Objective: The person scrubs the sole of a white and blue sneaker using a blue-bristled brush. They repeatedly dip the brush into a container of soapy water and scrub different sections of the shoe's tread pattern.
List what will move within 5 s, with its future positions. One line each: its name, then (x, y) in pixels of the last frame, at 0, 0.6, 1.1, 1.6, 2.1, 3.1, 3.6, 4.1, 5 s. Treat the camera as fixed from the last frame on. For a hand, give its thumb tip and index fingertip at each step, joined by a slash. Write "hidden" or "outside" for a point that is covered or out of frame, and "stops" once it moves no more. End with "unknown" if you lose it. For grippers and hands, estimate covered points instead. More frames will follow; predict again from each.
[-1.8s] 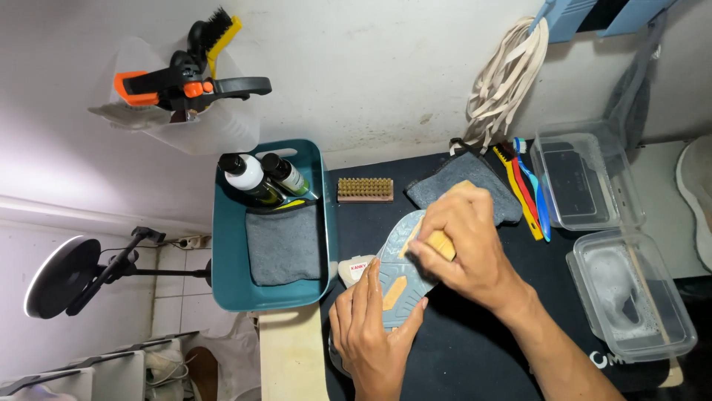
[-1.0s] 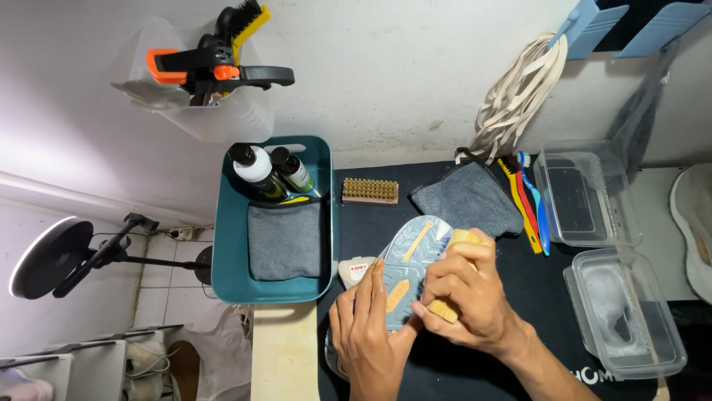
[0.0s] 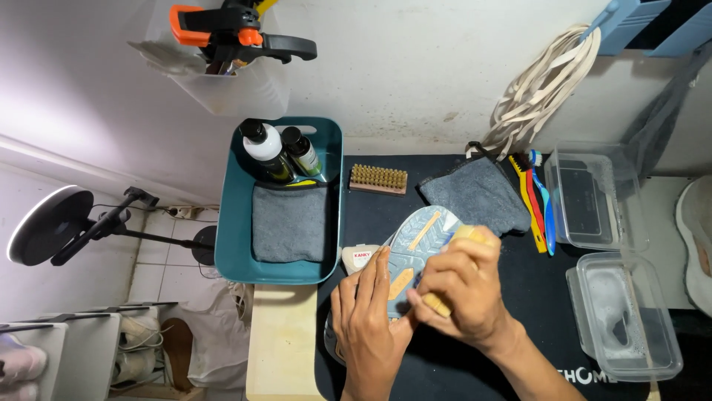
wooden brush with blue bristles: (452, 268) (485, 231) (486, 230) (493, 231) (489, 236) (470, 232) (462, 215) (449, 219) (466, 196)
left hand: (420, 289)/(385, 250) (429, 288)/(387, 249) (428, 288)/(388, 250) (430, 291)/(388, 251) (427, 288)/(385, 250) (433, 294)/(390, 255) (432, 292)/(391, 256) (439, 294)/(395, 259) (436, 294)/(397, 260)
right hand: (407, 292)/(425, 287) (452, 238)/(465, 238) (455, 228)/(465, 230) (466, 226)/(471, 228) (462, 233)/(467, 233) (437, 230)/(446, 232) (430, 216)/(438, 218) (417, 221)/(427, 223) (445, 188)/(449, 194)

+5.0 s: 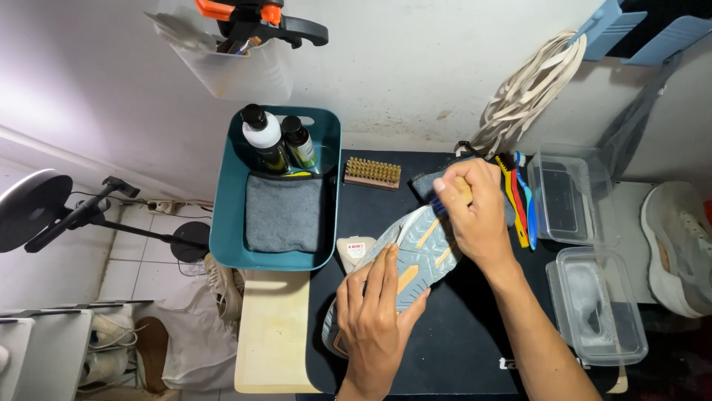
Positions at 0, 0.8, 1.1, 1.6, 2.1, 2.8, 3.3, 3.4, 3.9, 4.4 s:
wooden brush with blue bristles: (459, 189) (445, 240) (465, 229) (451, 262) (451, 266) (471, 234) (481, 228) (478, 228) (482, 229) (476, 216)
left hand: (429, 284)/(393, 249) (421, 289)/(393, 251) (430, 282)/(392, 246) (418, 277)/(392, 248) (412, 276)/(384, 242) (421, 279)/(388, 244) stops
right hand: (440, 181)/(443, 188) (403, 264)/(418, 259) (439, 227)/(446, 230) (410, 278)/(420, 274) (412, 284)/(422, 279) (442, 238)/(452, 238) (463, 223)/(465, 227) (457, 221)/(463, 225) (462, 222)/(466, 226) (454, 209)/(460, 216)

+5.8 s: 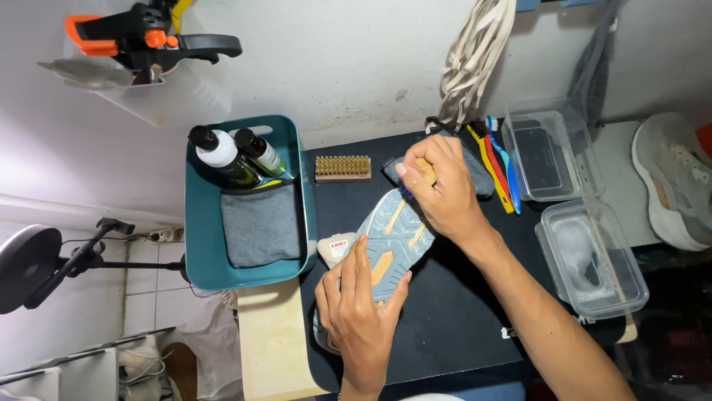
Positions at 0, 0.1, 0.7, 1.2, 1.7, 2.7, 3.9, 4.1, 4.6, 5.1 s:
white sneaker with blue and orange sole: (382, 265) (381, 265) (378, 266) (372, 271) (375, 263) (379, 256) (382, 263) (378, 262) (367, 259) (386, 295)
wooden brush with blue bristles: (424, 172) (416, 186) (381, 223) (391, 241) (471, 200) (408, 265) (449, 207) (427, 245) (478, 191) (525, 185)
left hand: (408, 267)/(362, 240) (410, 268)/(362, 241) (381, 267)/(351, 252) (379, 268)/(362, 249) (402, 281)/(354, 234) (374, 283)/(356, 253) (399, 282)/(359, 252) (398, 280)/(355, 249) (385, 285)/(343, 247) (400, 332)/(339, 316)
right hand: (402, 166)/(408, 173) (390, 184)/(400, 187) (342, 245)/(356, 235) (350, 274)/(362, 261) (495, 186)/(478, 188) (366, 290)/(378, 281) (420, 205)/(428, 210) (384, 276)/(401, 267) (515, 172)/(495, 181) (576, 167)/(552, 177)

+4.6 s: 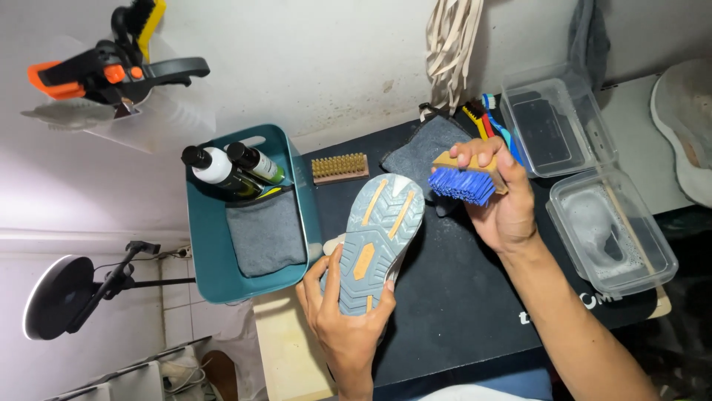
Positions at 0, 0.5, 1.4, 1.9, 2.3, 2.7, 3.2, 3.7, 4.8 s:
white sneaker with blue and orange sole: (365, 258) (389, 291) (410, 270) (405, 268) (404, 267) (402, 267) (396, 265) stops
wooden brush with blue bristles: (467, 178) (516, 165) (476, 200) (459, 182) (456, 184) (463, 191) (456, 180) (443, 179) (447, 176)
left hand: (386, 282)/(339, 249) (406, 327)/(344, 317) (422, 285)/(388, 268) (413, 287)/(380, 261) (410, 284)/(379, 260) (412, 283)/(377, 258) (411, 282)/(372, 254) (406, 284)/(369, 251) (410, 280)/(373, 254)
right hand: (502, 155)/(483, 166) (567, 141)/(544, 154) (452, 201)/(448, 201) (438, 172)/(434, 177) (433, 178)/(435, 189) (440, 189)/(444, 197) (461, 187)/(440, 185) (448, 191)/(426, 183) (438, 170)/(431, 173)

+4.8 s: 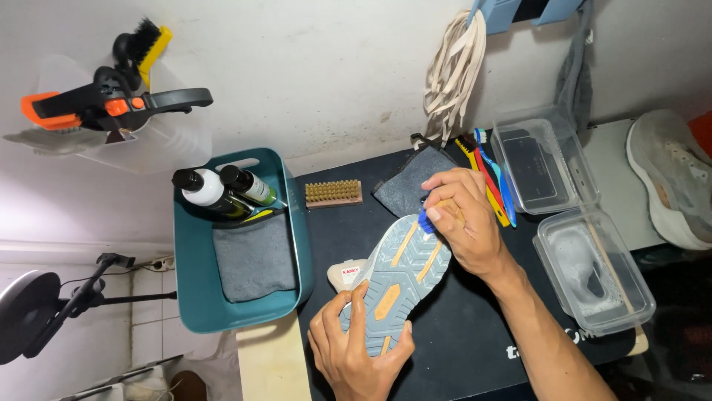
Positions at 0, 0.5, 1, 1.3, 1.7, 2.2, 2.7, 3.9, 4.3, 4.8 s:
wooden brush with blue bristles: (442, 213) (440, 209) (442, 216) (410, 252) (377, 279) (396, 259) (435, 276) (620, 274) (623, 271) (495, 271)
left hand: (402, 315)/(365, 288) (403, 316)/(363, 287) (405, 313)/(363, 286) (391, 325)/(360, 286) (391, 311)/(358, 300) (396, 318)/(361, 299) stops
right hand: (433, 207)/(426, 208) (433, 200)/(428, 201) (422, 210)/(419, 210) (370, 281)/(377, 273) (343, 331)/(354, 315) (354, 295)/(365, 279) (397, 313)/(407, 298) (615, 281)/(633, 252) (653, 273)/(650, 231) (507, 277)/(503, 258)

